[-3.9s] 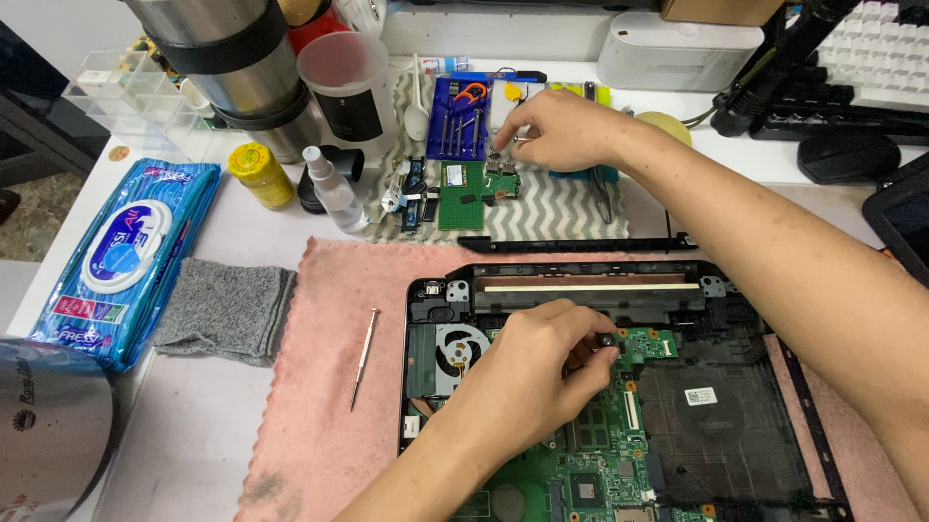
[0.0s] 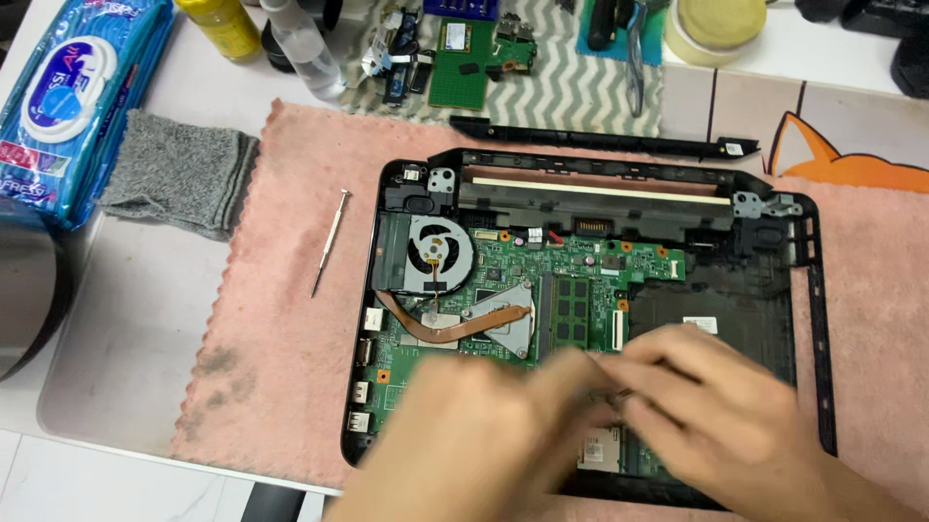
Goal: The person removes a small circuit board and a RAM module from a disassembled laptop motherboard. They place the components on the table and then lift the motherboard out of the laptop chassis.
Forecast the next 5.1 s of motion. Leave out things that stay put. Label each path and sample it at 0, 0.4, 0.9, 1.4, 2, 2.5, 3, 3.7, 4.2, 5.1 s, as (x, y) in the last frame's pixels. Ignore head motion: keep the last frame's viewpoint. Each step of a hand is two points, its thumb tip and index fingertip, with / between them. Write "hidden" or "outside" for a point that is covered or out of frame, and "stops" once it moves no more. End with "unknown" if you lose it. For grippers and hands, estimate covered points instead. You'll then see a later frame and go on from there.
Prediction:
green RAM module with white label: (570, 312) (570, 312) (570, 312) (567, 332) (574, 319) (637, 313) (620, 338) (606, 388) (602, 395) (602, 396)
thin silver precision screwdriver: (615, 396) (615, 331) (639, 331) (661, 331) (704, 313) (752, 292) (702, 325) (705, 329) (695, 328) (693, 331)
left hand: (604, 424)/(587, 391) (539, 431)/(568, 378) (530, 462)/(569, 395) (528, 470)/(566, 398) (533, 466)/(560, 403) (565, 386)/(567, 368) (560, 371)/(568, 379) (620, 433)/(603, 446) (626, 446)/(502, 473) (626, 450)/(495, 472)
right hand: (613, 395)/(591, 368) (632, 351)/(579, 288) (640, 333)/(569, 288) (586, 328)/(610, 329) (635, 393)/(601, 341) (648, 341)/(641, 352) (621, 382)/(608, 387) (608, 355)/(632, 419) (602, 360)/(619, 417) (600, 365)/(612, 416)

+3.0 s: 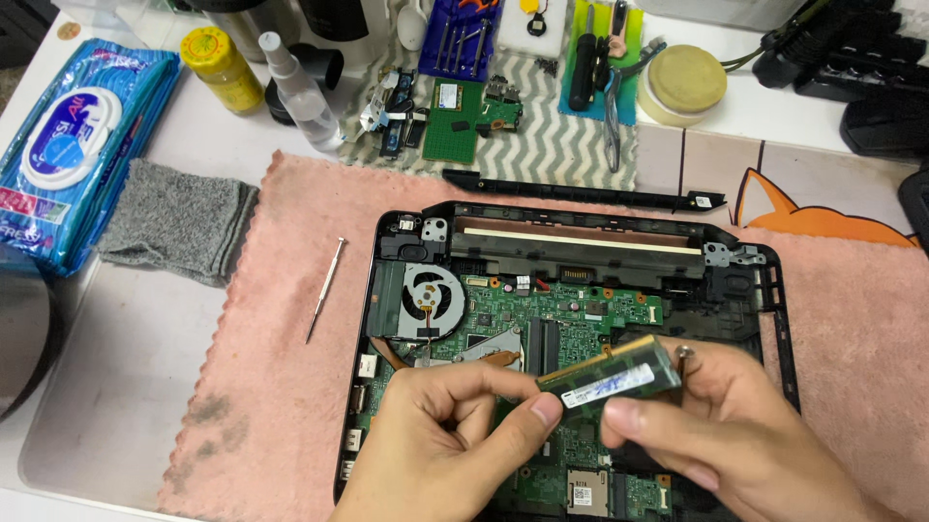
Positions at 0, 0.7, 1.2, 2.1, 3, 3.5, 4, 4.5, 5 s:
green RAM module with white label: (608, 378) (596, 426) (593, 433) (593, 435) (516, 98) (473, 102) (462, 107) (459, 93) (353, 200)
thin silver precision screwdriver: (684, 362) (686, 367) (677, 366) (676, 369) hidden hidden hidden hidden (423, 136)
left hand: (553, 409)/(560, 416) (611, 469)/(595, 482) (616, 482)/(500, 511) (616, 486)/(493, 510) (391, 295)/(401, 317) (294, 249)/(300, 303) (287, 240)/(295, 289) (289, 245)/(297, 266) (359, 227)/(376, 237)
right hand: (611, 417)/(598, 423) (597, 392)/(622, 454) (592, 397)/(609, 452) (590, 402)/(602, 451) (541, 104)/(576, 125) (496, 105)/(525, 111) (480, 105)/(516, 116) (486, 90)/(508, 105) (394, 180)/(417, 208)

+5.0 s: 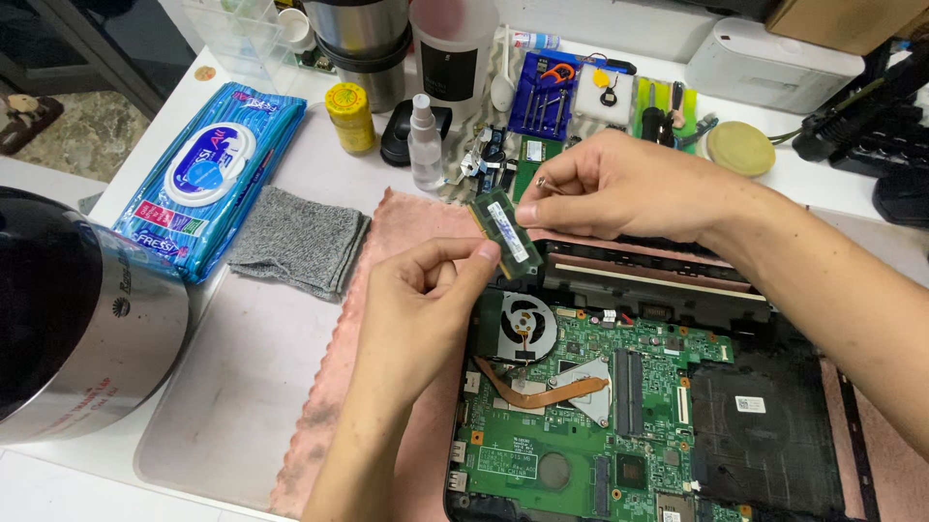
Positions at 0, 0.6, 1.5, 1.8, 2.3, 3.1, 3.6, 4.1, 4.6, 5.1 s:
green RAM module with white label: (505, 233) (476, 226) (475, 228) (474, 228) (475, 230) stops
small green circuit board: (584, 170) (584, 170) (584, 170) (584, 170) (584, 170) (584, 170) (584, 170) (584, 166) (621, 207) (621, 207)
small flat black piece: hidden hidden hidden hidden (537, 179) (584, 103) stops
thin silver precision screwdriver: (549, 186) (558, 169) (557, 165) (558, 157) (556, 161) (609, 81) (619, 132) (619, 159) (657, 166) (610, 151)
left hand: (492, 257)/(499, 266) (466, 253)/(469, 253) (465, 256)/(468, 254) (464, 256)/(468, 254) (465, 256)/(469, 254) (468, 247)/(474, 259) (467, 246)/(474, 257) (464, 248)/(473, 260) (466, 250)/(472, 263) (468, 260)/(472, 258)
right hand: (521, 220)/(534, 244) (556, 185)/(552, 181) (553, 186)/(551, 183) (548, 185)/(549, 177) (545, 190)/(547, 184) (584, 114)/(589, 104) (586, 158)/(590, 146) (587, 185)/(599, 177) (623, 193)/(630, 194) (589, 171)/(608, 169)

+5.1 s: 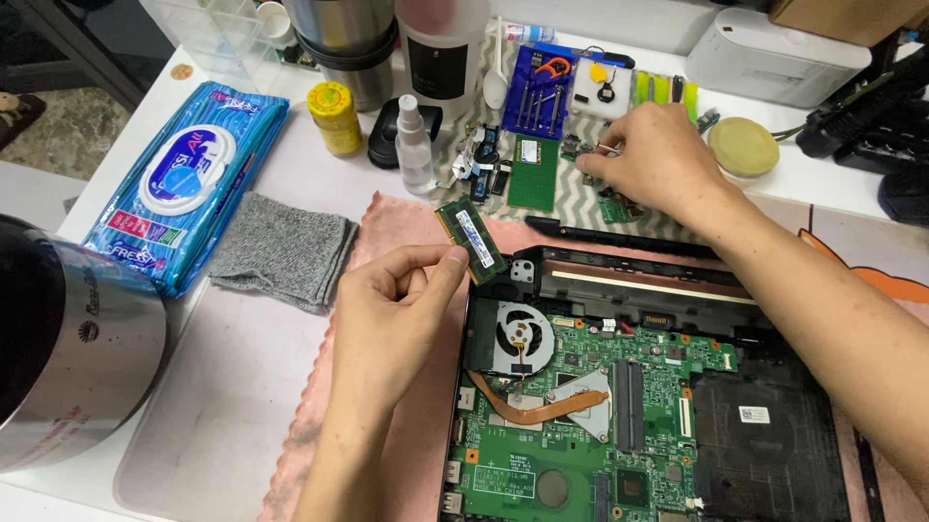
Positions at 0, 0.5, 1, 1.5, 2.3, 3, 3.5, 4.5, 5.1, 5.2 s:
green RAM module with white label: (472, 241) (488, 254) (510, 285) (560, 228) (577, 179) stops
small board with metal USB ports: (576, 149) (527, 210) (501, 249) (553, 189) (571, 147) (579, 154) (573, 161) (575, 155) stops
thin silver precision screwdriver: (607, 149) (578, 192) (558, 236) (606, 176) (614, 132) (612, 156) (606, 175) (605, 165) (603, 147) (602, 147)
left hand: (459, 270)/(464, 266) (474, 271)/(482, 286) (495, 291)/(500, 306) (497, 287)/(505, 292) (487, 288)/(491, 284) (489, 292)/(493, 289) (490, 293)/(494, 288) (493, 286)/(497, 292) stops
right hand: (585, 171)/(605, 168) (537, 233)/(545, 228) (511, 273)/(511, 257) (565, 214)/(564, 220) (579, 170)/(606, 177) (593, 177)/(597, 164) (573, 211)/(576, 146) (577, 183)/(579, 149) (581, 163)/(583, 154) (582, 162)/(584, 149)

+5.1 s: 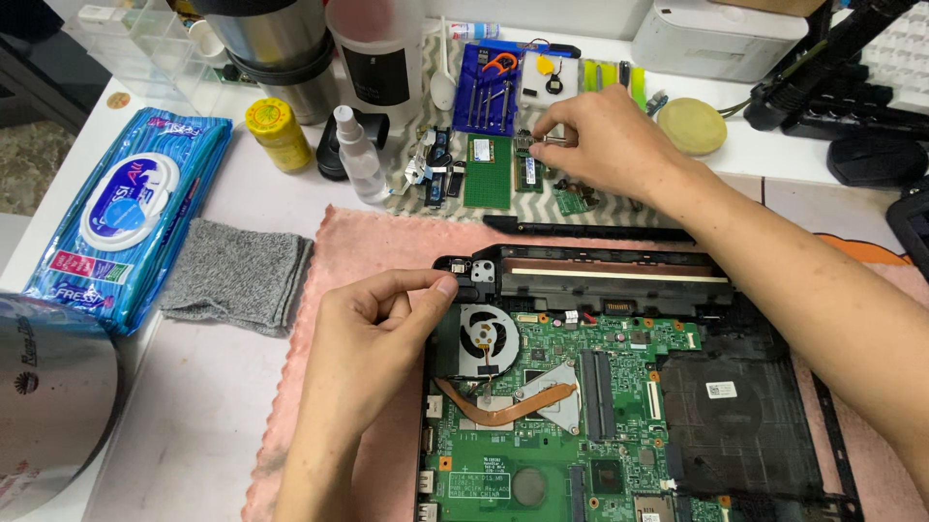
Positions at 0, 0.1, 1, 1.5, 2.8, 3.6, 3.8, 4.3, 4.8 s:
small green circuit board: (575, 199) (575, 199) (533, 179) stops
thin silver precision screwdriver: (553, 139) (552, 140) (541, 151) (678, 194) (883, 495) (823, 369) (791, 388) (789, 400) (798, 390)
left hand: (448, 289)/(456, 300) (448, 289)/(454, 300) (434, 283)/(443, 294) (369, 290)/(406, 255) (773, 513)/(741, 502) (486, 464)/(475, 420) (460, 450)/(436, 385) (474, 397)/(459, 337) (463, 402)/(454, 323)
right hand: (533, 157)/(536, 148) (533, 156)/(536, 143) (529, 174)/(529, 167) (671, 216)/(657, 215) (810, 471)/(817, 457) (774, 382)/(717, 342) (739, 363)/(692, 336) (749, 373)/(694, 341) (754, 360)/(703, 347)

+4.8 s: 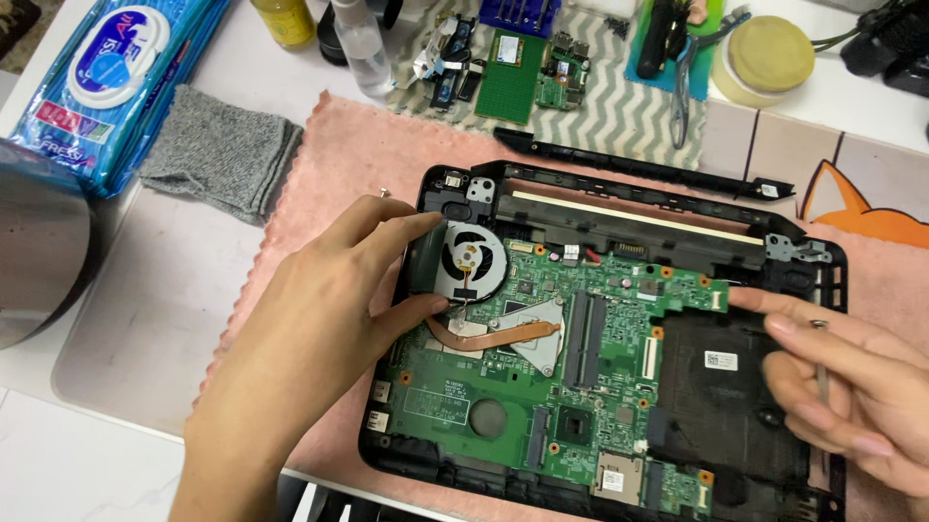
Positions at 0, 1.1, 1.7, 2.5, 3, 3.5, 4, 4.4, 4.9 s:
thin silver precision screwdriver: (822, 370) (806, 342) (758, 333) (745, 355) (748, 347) (763, 362) (769, 370) (742, 371) (739, 361)
left hand: (439, 312)/(442, 226) (443, 300)/(451, 229) (435, 278)/(444, 230) (395, 308)/(409, 279) (395, 320)/(413, 253) (408, 315)/(424, 240) (395, 309)/(423, 238) (400, 306)/(415, 228) (401, 307)/(418, 230)
right hand: (779, 330)/(723, 308) (743, 292)/(724, 314) (719, 291)/(700, 296) (730, 285)/(712, 278) (731, 282)/(712, 272) (731, 295)/(718, 296) (738, 297)/(742, 328) (671, 353)/(686, 326) (666, 363)/(660, 321)

